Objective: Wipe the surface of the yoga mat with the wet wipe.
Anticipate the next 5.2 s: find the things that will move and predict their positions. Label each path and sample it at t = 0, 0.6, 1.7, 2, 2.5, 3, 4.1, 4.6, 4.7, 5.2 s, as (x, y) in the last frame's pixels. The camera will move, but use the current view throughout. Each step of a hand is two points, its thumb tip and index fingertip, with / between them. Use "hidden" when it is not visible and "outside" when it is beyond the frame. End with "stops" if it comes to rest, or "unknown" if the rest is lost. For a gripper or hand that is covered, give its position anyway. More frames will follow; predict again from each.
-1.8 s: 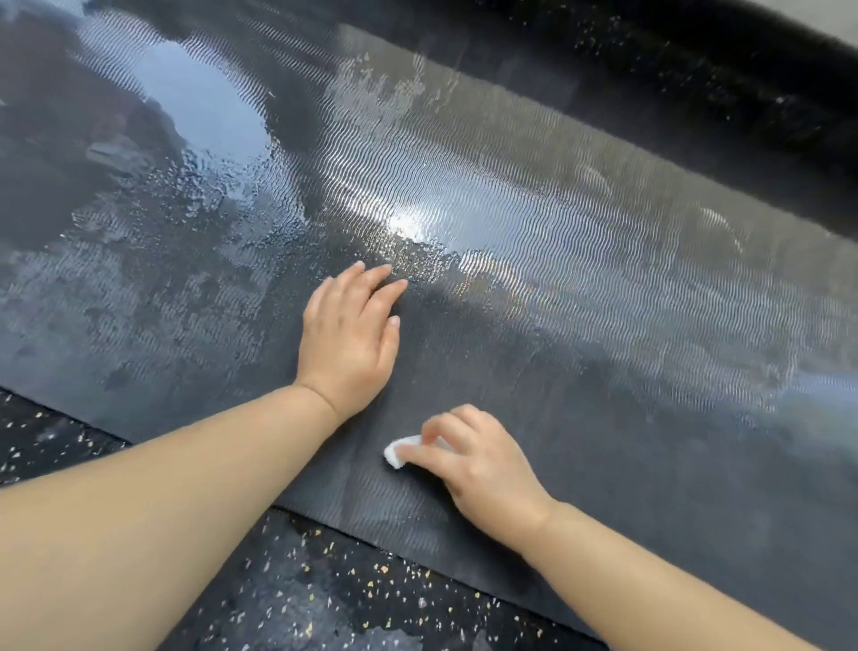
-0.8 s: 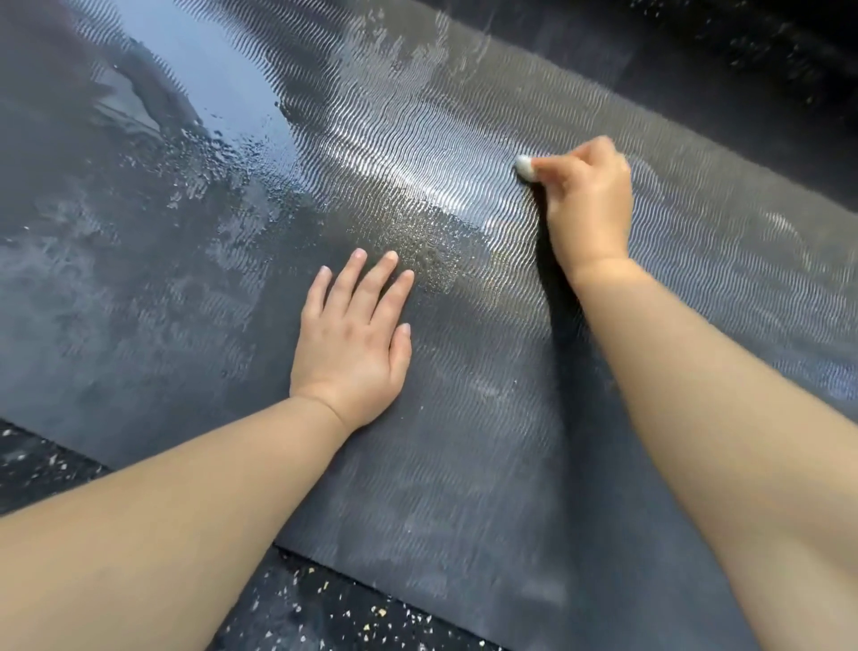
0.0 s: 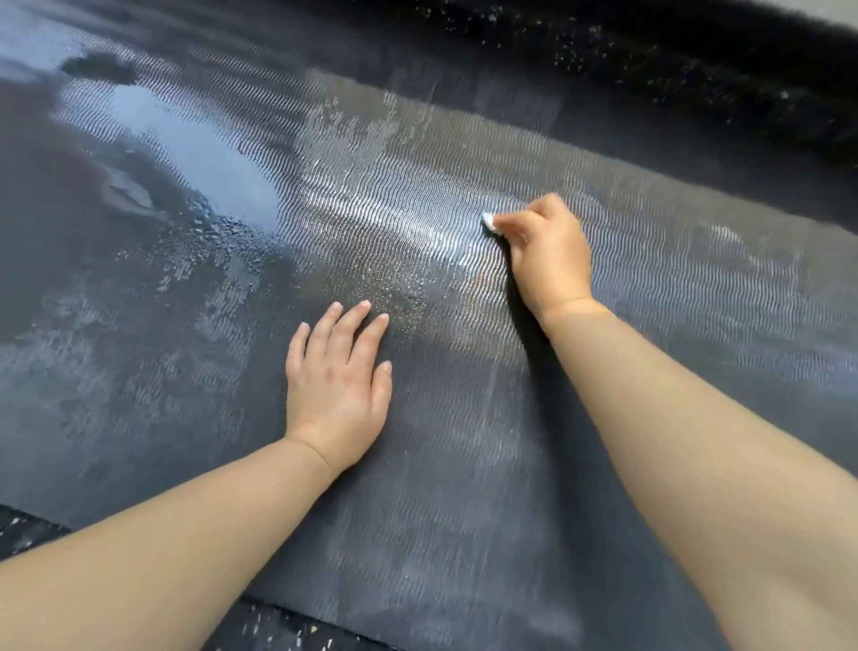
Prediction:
small white wet wipe: (491, 221) (514, 168) (489, 213) (554, 71) (491, 169) (447, 178) (484, 123) (449, 268) (461, 218) (355, 451)
left hand: (386, 358)/(374, 323) (435, 244)/(419, 205) (435, 246)/(420, 216) (434, 248)/(419, 218) (434, 249)/(419, 219) (435, 249)/(420, 219) (428, 249)/(418, 222) (419, 264)/(422, 217) (393, 309)/(402, 256) (333, 450)/(335, 404)
right hand: (496, 222)/(495, 220) (516, 160)/(514, 158) (502, 226)/(489, 212) (567, 59)/(563, 66) (495, 169)/(487, 161) (458, 185)/(447, 172) (489, 115)/(488, 119) (450, 271)/(448, 268) (465, 207)/(470, 209) (378, 450)/(355, 452)

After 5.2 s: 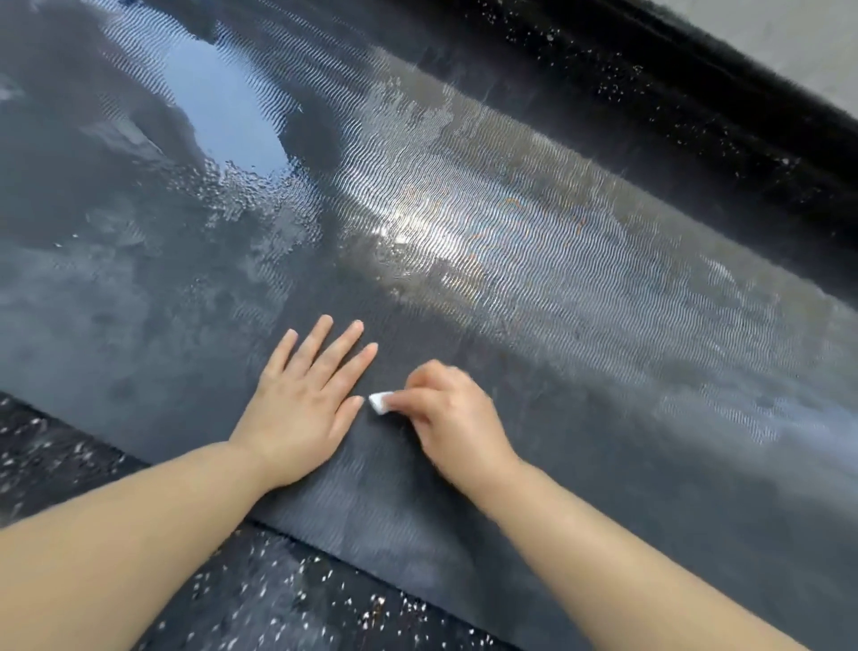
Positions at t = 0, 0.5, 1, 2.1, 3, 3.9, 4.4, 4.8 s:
small white wet wipe: (379, 401) (412, 382) (485, 301) (403, 492) (277, 534) (369, 296) (309, 428) (438, 218)
left hand: (358, 397)/(358, 359) (363, 386)/(367, 331) (364, 410)/(364, 349) (329, 435)/(358, 385) (312, 347)/(332, 318) (327, 298)/(343, 258) stops
right hand: (401, 404)/(379, 402) (435, 390)/(411, 388) (495, 302)/(489, 292) (425, 486)/(396, 480) (311, 544)/(279, 531) (381, 296)/(375, 297) (336, 430)/(315, 419) (452, 230)/(440, 223)

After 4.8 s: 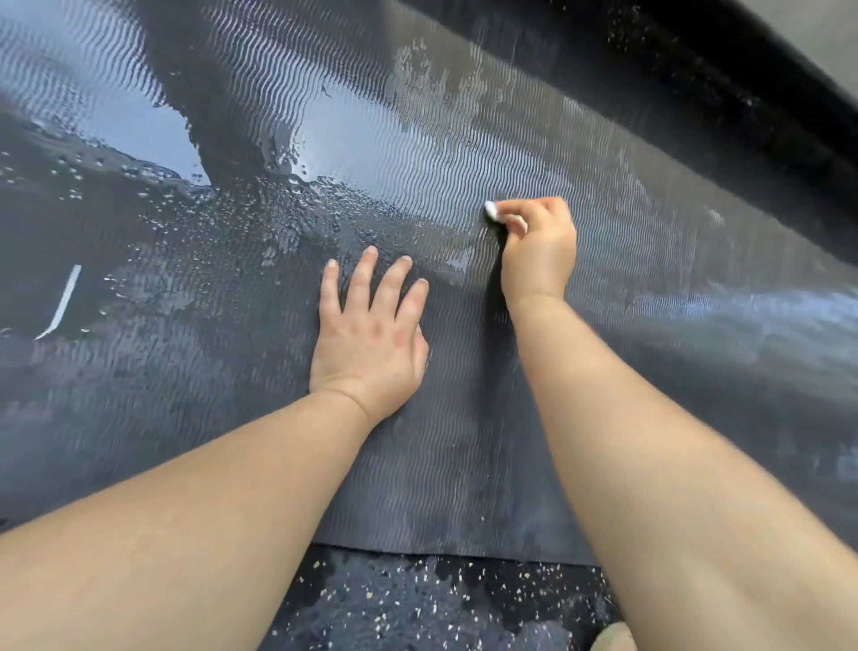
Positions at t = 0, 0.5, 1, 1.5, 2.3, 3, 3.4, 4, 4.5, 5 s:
small white wet wipe: (493, 211) (478, 359) (464, 357) (490, 170) (463, 214) (485, 151) (511, 49) (482, 53) (475, 45) outside
left hand: (419, 324)/(413, 271) (438, 294)/(436, 238) (438, 210)/(429, 157) (440, 211)/(424, 168) (444, 205)/(425, 175) stops
right hand: (513, 224)/(495, 215) (494, 365)/(478, 359) (469, 366)/(468, 359) (499, 175)/(493, 173) (475, 203)/(470, 205) (492, 149)/(486, 148) (519, 48)/(510, 59) (487, 54)/(482, 63) (482, 42)/(476, 52) outside

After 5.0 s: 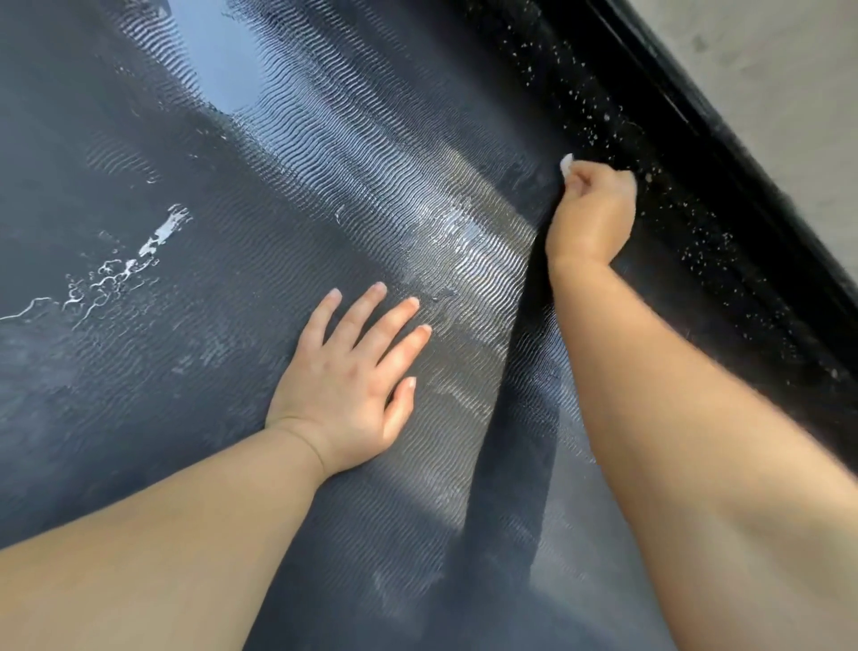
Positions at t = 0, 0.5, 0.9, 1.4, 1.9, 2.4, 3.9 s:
small white wet wipe: (567, 165) (589, 188) (504, 311) (547, 277) (492, 343) (348, 544) outside
left hand: (407, 373)/(409, 327) (405, 374)/(409, 330) (406, 373)/(411, 329) (408, 374)/(411, 329) (403, 369)/(421, 315) (324, 453)/(377, 392) (298, 523)/(355, 453)
right hand: (578, 163)/(569, 166) (597, 185)/(591, 188) (516, 321)/(508, 312) (556, 292)/(551, 285) (499, 351)/(494, 344) (359, 565)/(345, 545) outside

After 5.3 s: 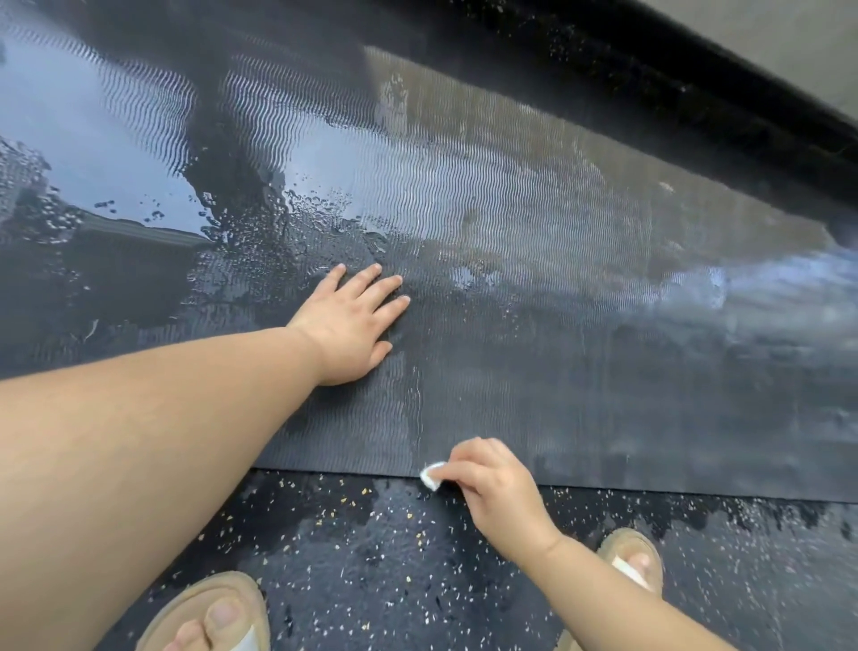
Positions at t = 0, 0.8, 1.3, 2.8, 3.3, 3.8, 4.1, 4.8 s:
small white wet wipe: (432, 475) (387, 489) (380, 302) (356, 293) (385, 139) (413, 134) (390, 242) (374, 163)
left hand: (395, 337)/(409, 284) (362, 315)/(368, 261) (354, 319)/(359, 264) (339, 250)/(327, 200) (337, 243)/(327, 199) (339, 245)/(323, 214) (355, 164)/(335, 133) (352, 152)/(325, 123)
right hand: (460, 481)/(433, 478) (426, 477)/(390, 485) (406, 309)/(384, 304) (373, 292)/(364, 289) (396, 139)/(391, 140) (426, 141)/(419, 137) (406, 239)/(393, 238) (385, 173)/(370, 163)

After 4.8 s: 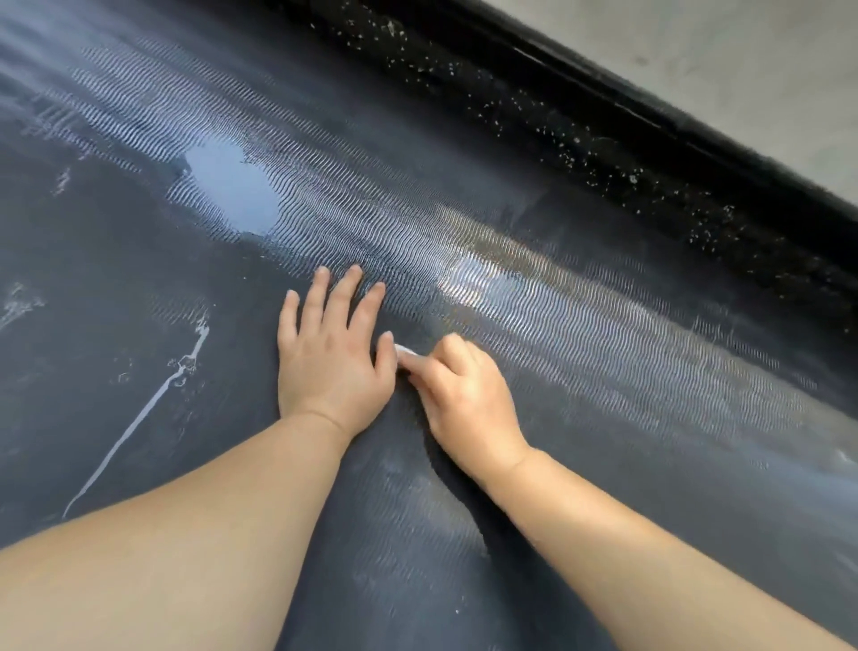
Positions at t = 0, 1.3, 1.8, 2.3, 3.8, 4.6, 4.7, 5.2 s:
small white wet wipe: (405, 353) (404, 261) (474, 139) (478, 153) (428, 353) (381, 369) (319, 455) (383, 457)
left hand: (384, 333)/(370, 286) (385, 331)/(369, 295) (385, 329)/(372, 293) (385, 329)/(370, 292) (334, 437)/(353, 368) (246, 532)/(284, 454) (245, 531)/(278, 447) (217, 562)/(256, 478)
right hand: (414, 369)/(400, 352) (422, 268)/(409, 259) (476, 138)/(472, 138) (475, 146)/(476, 147) (444, 364)/(433, 356) (387, 372)/(391, 359) (330, 463)/(327, 449) (390, 466)/(392, 449)

